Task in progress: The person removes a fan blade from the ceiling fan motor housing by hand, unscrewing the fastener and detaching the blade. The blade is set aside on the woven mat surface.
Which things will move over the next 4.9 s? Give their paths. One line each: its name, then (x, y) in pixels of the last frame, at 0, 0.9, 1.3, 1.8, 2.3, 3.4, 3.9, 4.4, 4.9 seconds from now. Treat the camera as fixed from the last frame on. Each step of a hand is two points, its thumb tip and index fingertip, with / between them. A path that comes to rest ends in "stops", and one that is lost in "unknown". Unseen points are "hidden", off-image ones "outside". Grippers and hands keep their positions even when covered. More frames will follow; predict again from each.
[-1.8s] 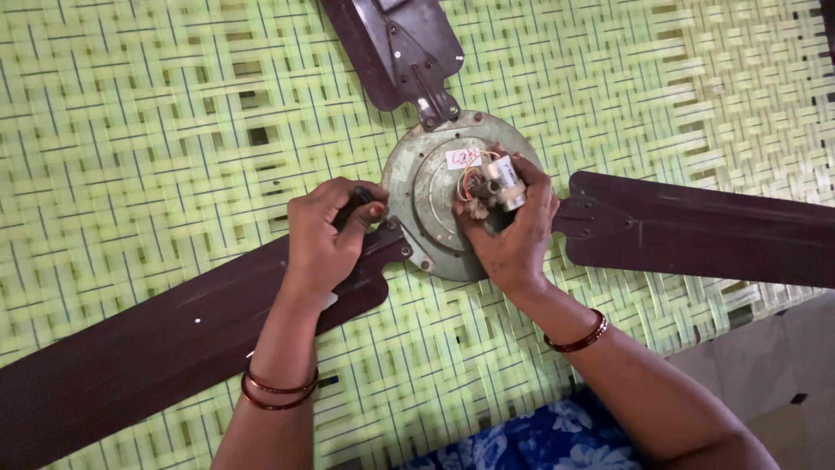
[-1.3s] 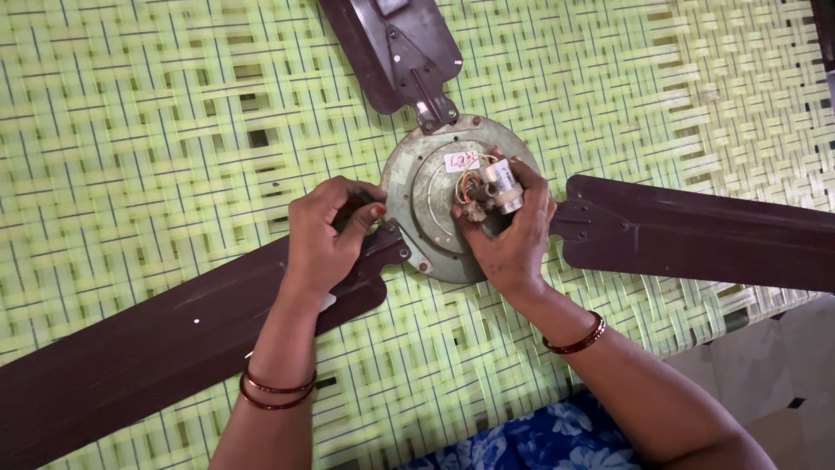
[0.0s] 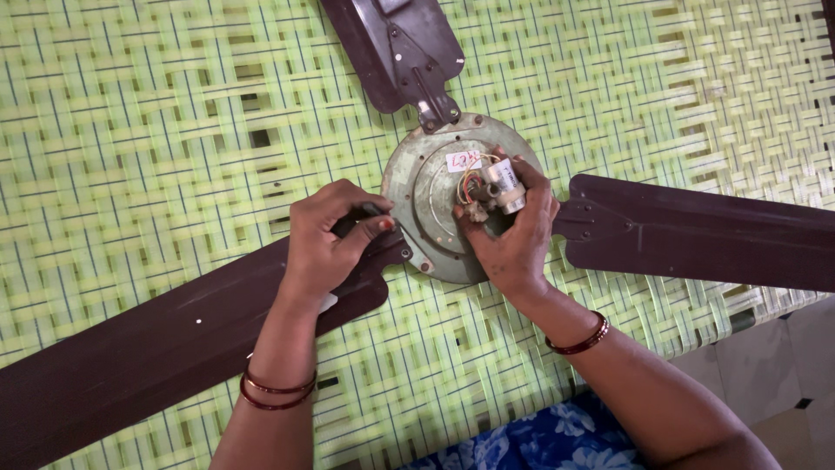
three-blade ceiling fan: (461, 198) (462, 198) (462, 199) (463, 198) (464, 197) (454, 188) (441, 236) (437, 278) (442, 282)
small black screwdriver: (369, 211) (376, 213) (377, 215) (377, 213) (375, 210) (354, 192) (356, 138) (356, 197) (346, 200)
left hand: (391, 219)/(388, 205) (383, 222)/(396, 207) (384, 224)/(396, 208) (384, 221)/(396, 207) (386, 217)/(394, 203) (366, 197)/(372, 188) (385, 146)/(377, 136) (371, 199)/(367, 187) (361, 203)/(362, 190)
right hand: (458, 212)/(514, 160) (460, 210)/(515, 161) (460, 211)/(514, 160) (461, 210)/(515, 161) (462, 210)/(517, 160) (454, 209)/(466, 123) (442, 255)/(450, 175) (439, 306)/(436, 221) (444, 308)/(439, 225)

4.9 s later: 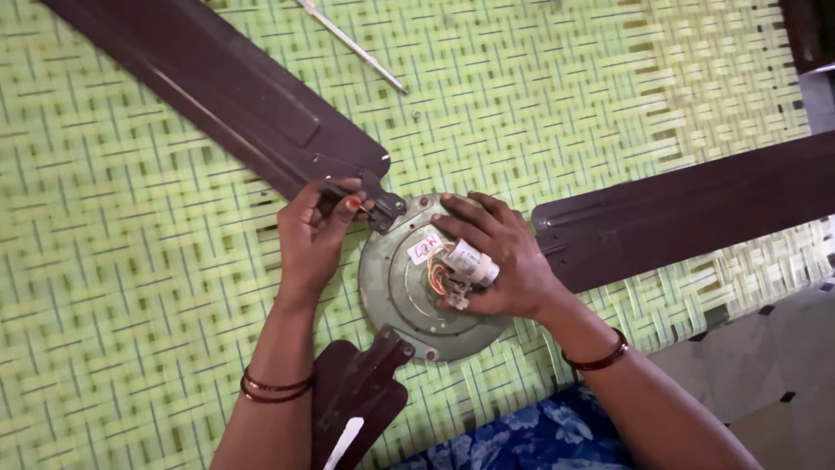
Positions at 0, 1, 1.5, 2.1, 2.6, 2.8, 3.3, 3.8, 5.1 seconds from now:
small black screwdriver: (339, 196) (351, 207) (354, 203) (359, 205) (352, 208) (355, 213) (361, 221) (354, 216) (350, 205)
left hand: (355, 199)/(355, 185) (373, 210)/(365, 189) (358, 203)/(366, 186) (359, 204)/(369, 185) (361, 206)/(366, 197) (363, 212)/(371, 204) (367, 224)/(372, 215) (371, 220)/(359, 212) (359, 207)/(359, 178)

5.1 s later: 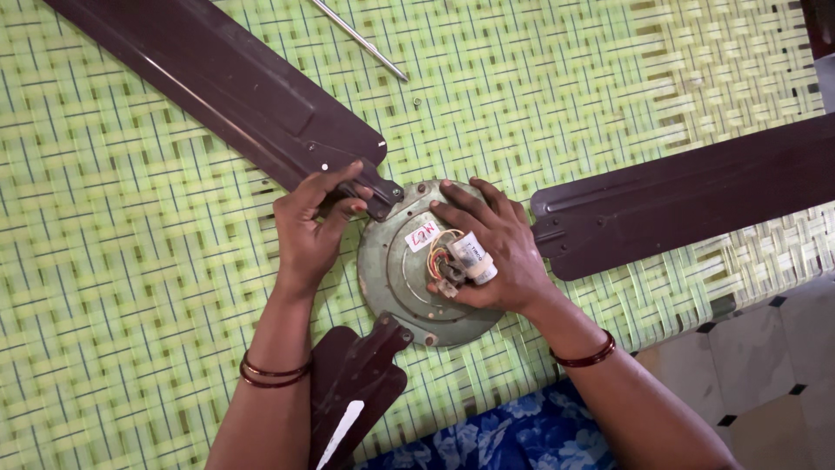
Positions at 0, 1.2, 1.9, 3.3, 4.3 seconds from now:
left hand: (358, 195)/(357, 165) (361, 193)/(362, 170) (365, 197)/(363, 181) (368, 205)/(373, 196) (378, 207)/(364, 202)
right hand: (436, 290)/(435, 209) (436, 289)/(435, 207) (437, 290)/(436, 208) (457, 281)/(446, 192) (459, 282)/(446, 194)

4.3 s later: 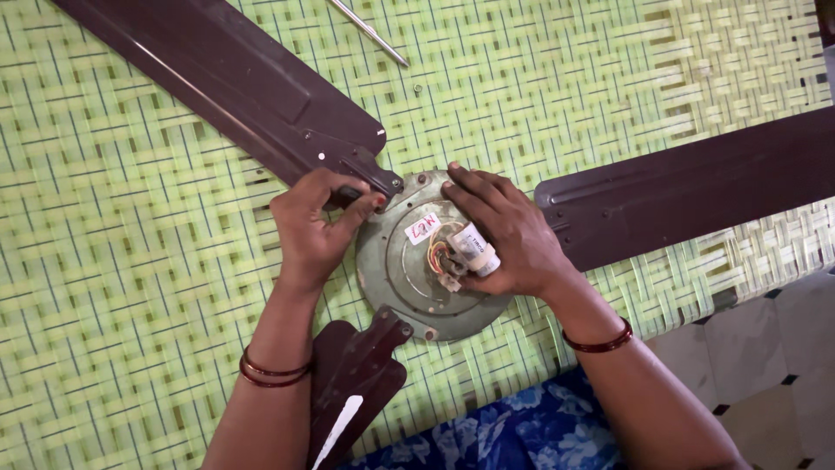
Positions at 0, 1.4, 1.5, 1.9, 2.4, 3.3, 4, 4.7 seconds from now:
left hand: (378, 198)/(363, 193) (365, 196)/(362, 157) (364, 188)/(365, 158) (370, 199)/(370, 186) (370, 201)/(374, 181) (365, 196)/(364, 184) (369, 188)/(355, 155) (353, 177)/(352, 143)

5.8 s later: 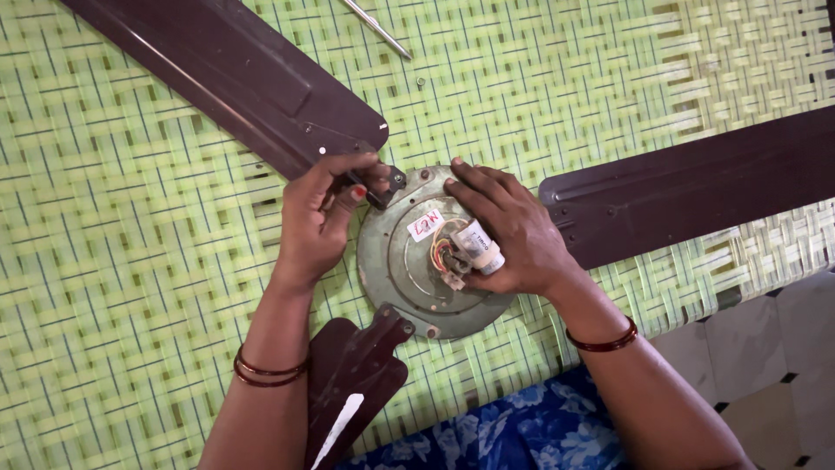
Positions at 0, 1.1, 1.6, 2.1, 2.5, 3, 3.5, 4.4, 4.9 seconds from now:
left hand: (365, 185)/(372, 162) (379, 198)/(377, 185) (370, 189)/(359, 176) (369, 191)/(364, 178) (375, 192)/(371, 176) (364, 181)/(356, 158) (367, 186)/(357, 165) (357, 176)/(359, 148) (363, 181)/(362, 160)

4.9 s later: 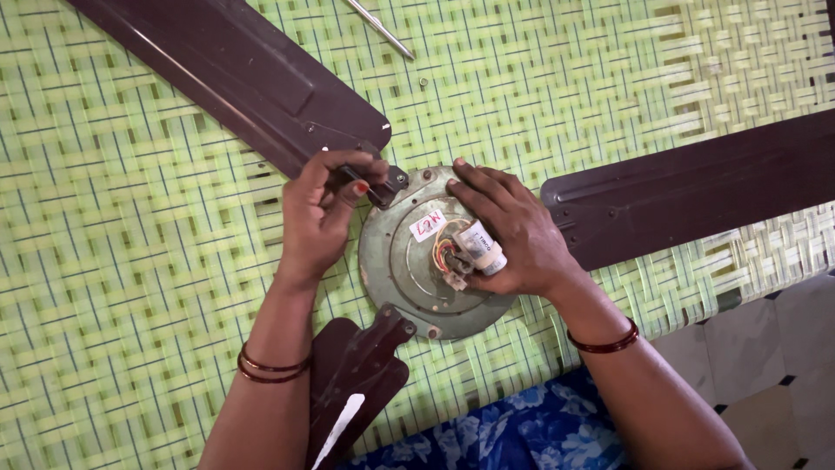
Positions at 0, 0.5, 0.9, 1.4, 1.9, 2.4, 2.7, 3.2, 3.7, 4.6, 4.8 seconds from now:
small black screwdriver: (354, 178) (361, 187) (368, 192) (367, 192) (375, 194) (358, 194) (357, 194) (362, 193) (356, 190) (361, 181) (362, 180)
left hand: (365, 179)/(364, 158) (369, 190)/(374, 181) (372, 195)/(383, 187) (374, 194)/(381, 187) (380, 201)/(390, 188) (382, 199)/(370, 190) (379, 197)/(361, 191) (385, 198)/(370, 192) (379, 194)/(365, 190) (374, 183)/(376, 154) (371, 182)/(374, 146)

